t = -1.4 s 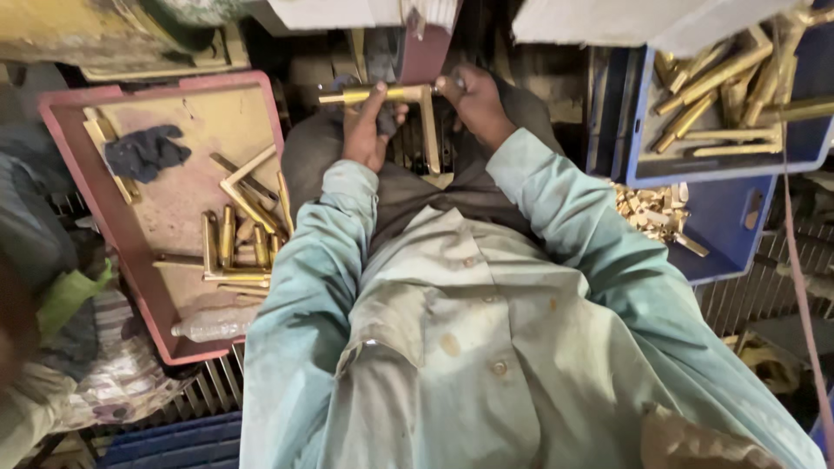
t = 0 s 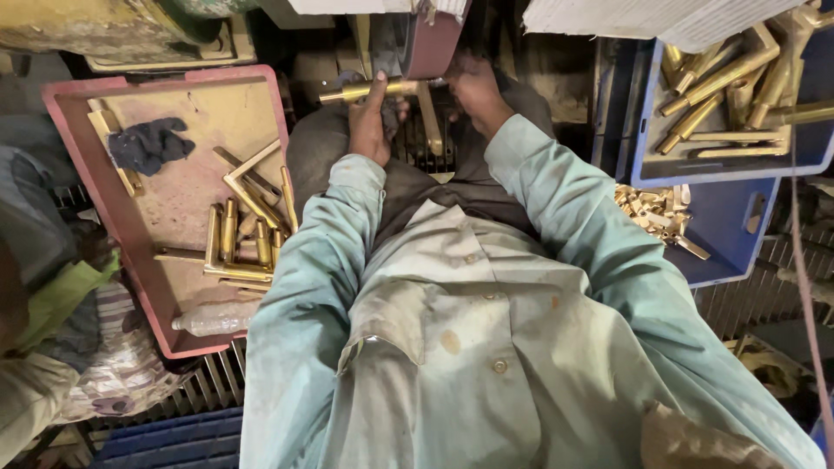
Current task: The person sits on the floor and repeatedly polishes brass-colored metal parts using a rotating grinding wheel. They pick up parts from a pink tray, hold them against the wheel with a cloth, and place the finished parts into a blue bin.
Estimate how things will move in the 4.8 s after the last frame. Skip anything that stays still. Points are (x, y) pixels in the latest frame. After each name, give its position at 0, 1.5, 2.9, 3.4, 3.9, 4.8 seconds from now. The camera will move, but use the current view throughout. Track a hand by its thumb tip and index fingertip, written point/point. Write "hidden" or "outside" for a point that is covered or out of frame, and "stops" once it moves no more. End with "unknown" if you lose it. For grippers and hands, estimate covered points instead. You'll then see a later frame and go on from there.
L-shaped brass lever handle: (384, 90) (402, 102) (398, 79) (403, 72) (397, 79) (376, 92)
short steel holding rod: (439, 83) (488, 104) (451, 75) (466, 67) (456, 69) (469, 143)
small dark gray rag: (388, 117) (376, 134) (383, 108) (387, 105) (381, 110) (351, 120)
left hand: (383, 74)/(390, 87) (368, 95)/(367, 79) (376, 66)/(377, 76) (381, 75)/(374, 60) (375, 74)/(372, 73) (334, 58)/(349, 61)
right hand: (442, 64)/(445, 72) (475, 113)/(484, 94) (449, 55)/(457, 72) (462, 74)/(464, 60) (452, 64)/(455, 67) (458, 152)/(474, 129)

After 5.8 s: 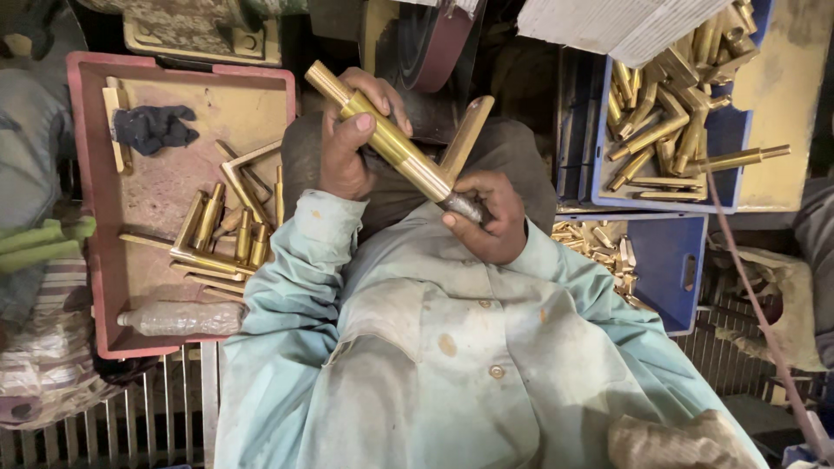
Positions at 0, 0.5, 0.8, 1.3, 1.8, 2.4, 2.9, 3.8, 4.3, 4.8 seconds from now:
L-shaped brass lever handle: (391, 143) (359, 116) (378, 133) (246, 159) hidden hidden hidden hidden hidden hidden
L-shaped brass lever handle: (730, 160) (730, 160) (730, 160) (730, 160) (730, 160) (731, 150) (732, 144) (731, 138) (720, 155) (541, 151)
short steel holding rod: (464, 207) (444, 176) (473, 169) (469, 169) (451, 168) (576, 169) (678, 154) (705, 167) (701, 198) (496, 193)
small dark gray rag: (360, 150) (348, 142) (361, 158) (207, 159) (246, 155) (280, 151) (279, 147) (278, 141) (387, 136) (423, 179)
left hand: (371, 120)/(379, 107) (333, 78)/(338, 79) (357, 96)/(363, 98) (237, 138)/(224, 136) (232, 210)/(200, 199) (298, 154)/(284, 127) (297, 147)/(275, 120) (304, 148)/(276, 122) (396, 145)/(388, 108) (462, 187)/(462, 164)
right hand: (449, 218)/(464, 186) (453, 191)/(444, 168) (453, 181)/(458, 171) (450, 174)/(454, 174) (435, 181)/(433, 160) (561, 172)/(570, 168) (669, 151)/(676, 153) (691, 151)/(705, 152) (670, 196)/(676, 186) (477, 203)/(481, 182)

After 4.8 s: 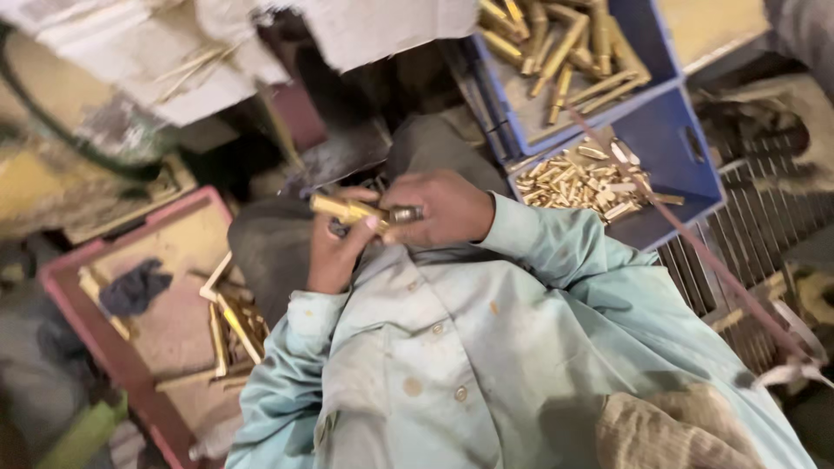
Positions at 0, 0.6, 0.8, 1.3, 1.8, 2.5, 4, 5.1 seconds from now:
L-shaped brass lever handle: (354, 214) (291, 236) (301, 234) (292, 234) (301, 185) (306, 170) (287, 208) (312, 168)
short steel holding rod: (405, 214) (389, 216) (394, 213) (399, 193) (380, 146) (374, 135) (394, 173) (378, 135)
small dark gray rag: (340, 229) (299, 251) (310, 252) (304, 252) (320, 201) (324, 187) (315, 231) (328, 187)
left hand: (378, 219)/(372, 195) (274, 229)/(281, 217) (294, 227)/(297, 216) (311, 229)/(300, 212) (302, 174)/(310, 171) (304, 163)/(311, 165) (309, 210)/(296, 193) (313, 163)/(311, 162)
right hand: (390, 233)/(388, 210) (376, 228)/(373, 216) (384, 222)/(374, 200) (396, 207)/(377, 177) (374, 158)/(373, 148) (365, 142)/(368, 139) (386, 183)/(387, 158) (371, 143)/(373, 137)

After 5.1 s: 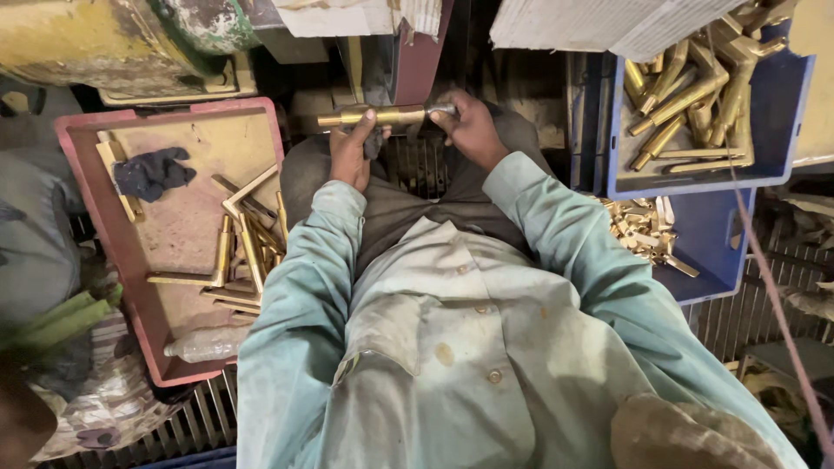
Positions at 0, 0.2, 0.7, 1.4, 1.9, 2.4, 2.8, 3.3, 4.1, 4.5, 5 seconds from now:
right hand: (433, 114)/(436, 109) (431, 112)/(435, 108) (429, 104)/(433, 99) (431, 104)/(431, 99) (433, 103)/(435, 92) (431, 100)/(433, 97) (425, 93)/(428, 103) (421, 93)/(425, 100) (433, 106)/(438, 89) (433, 100)/(435, 98) (430, 91)/(432, 97)

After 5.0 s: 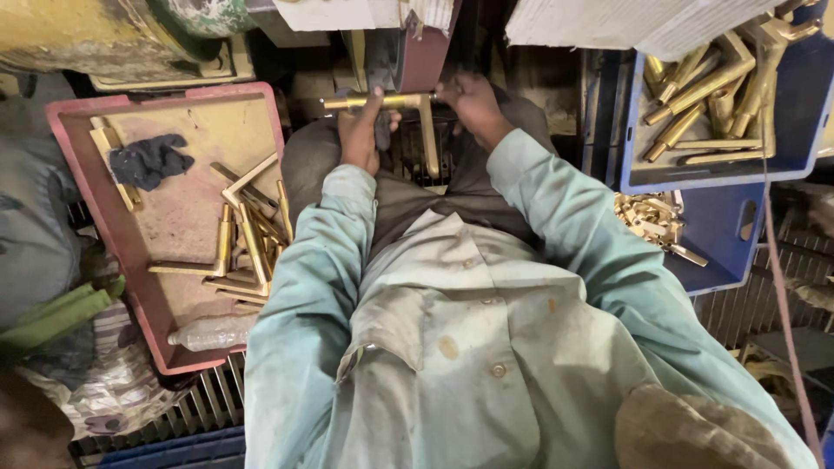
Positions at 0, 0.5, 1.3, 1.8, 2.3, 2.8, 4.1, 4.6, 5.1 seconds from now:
L-shaped brass lever handle: (387, 102) (390, 102) (381, 102) (380, 103) (376, 98) (377, 99) (376, 97) (364, 91) (384, 164)
short steel holding rod: (444, 94) (454, 96) (435, 94) (439, 94) (443, 95) (442, 94) (434, 92) (437, 87) (478, 204)
small dark gray rag: (383, 129) (382, 135) (377, 131) (382, 130) (369, 130) (372, 131) (371, 130) (356, 127) (362, 143)
left hand: (379, 90)/(378, 96) (384, 107)/(372, 87) (373, 91)/(371, 96) (377, 90)/(376, 93) (365, 96)/(355, 82) (369, 101)/(360, 86) (365, 91)/(362, 92) (354, 87)/(347, 79) (379, 167)/(369, 135)
right hand: (438, 87)/(441, 93) (449, 103)/(453, 84) (435, 78)/(437, 90) (440, 78)/(435, 83) (438, 99)/(440, 87) (433, 101)/(440, 87) (432, 83)/(435, 91) (431, 94)/(432, 84) (460, 212)/(447, 194)

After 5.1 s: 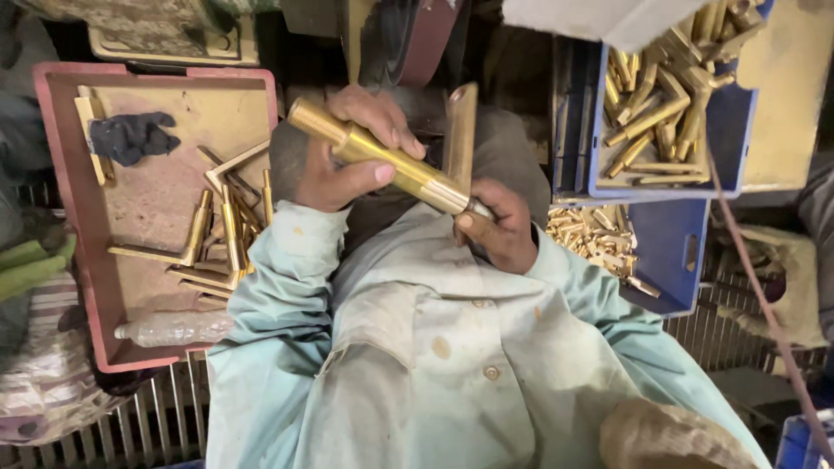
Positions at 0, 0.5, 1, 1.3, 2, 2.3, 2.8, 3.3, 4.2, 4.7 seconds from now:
L-shaped brass lever handle: (395, 165) (404, 146) (386, 138) (383, 139) (367, 156) (390, 144) (347, 149) (184, 208) (216, 216) (216, 216)
short steel holding rod: (480, 210) (481, 209) (458, 207) (457, 201) (434, 203) (431, 195) (426, 182) (522, 175) (523, 164) (526, 165)
small dark gray rag: (367, 148) (384, 168) (371, 165) (370, 170) (360, 189) (381, 185) (315, 174) (149, 200) (302, 143) (299, 143)
left hand: (396, 165)/(387, 135) (445, 180)/(362, 74) (410, 159)/(345, 73) (363, 119)/(364, 94) (342, 135)/(347, 125) (370, 129)/(373, 114) (283, 123)/(308, 115) (173, 185)/(157, 175) (316, 137)/(313, 126) (313, 132)/(309, 126)
right hand: (463, 217)/(449, 200) (458, 215)/(463, 192) (434, 205)/(444, 186) (430, 203)/(449, 174) (413, 212)/(409, 162) (431, 215)/(410, 170) (427, 203)/(432, 173) (508, 173)/(513, 161) (513, 154)/(525, 144) (517, 155)/(528, 145)

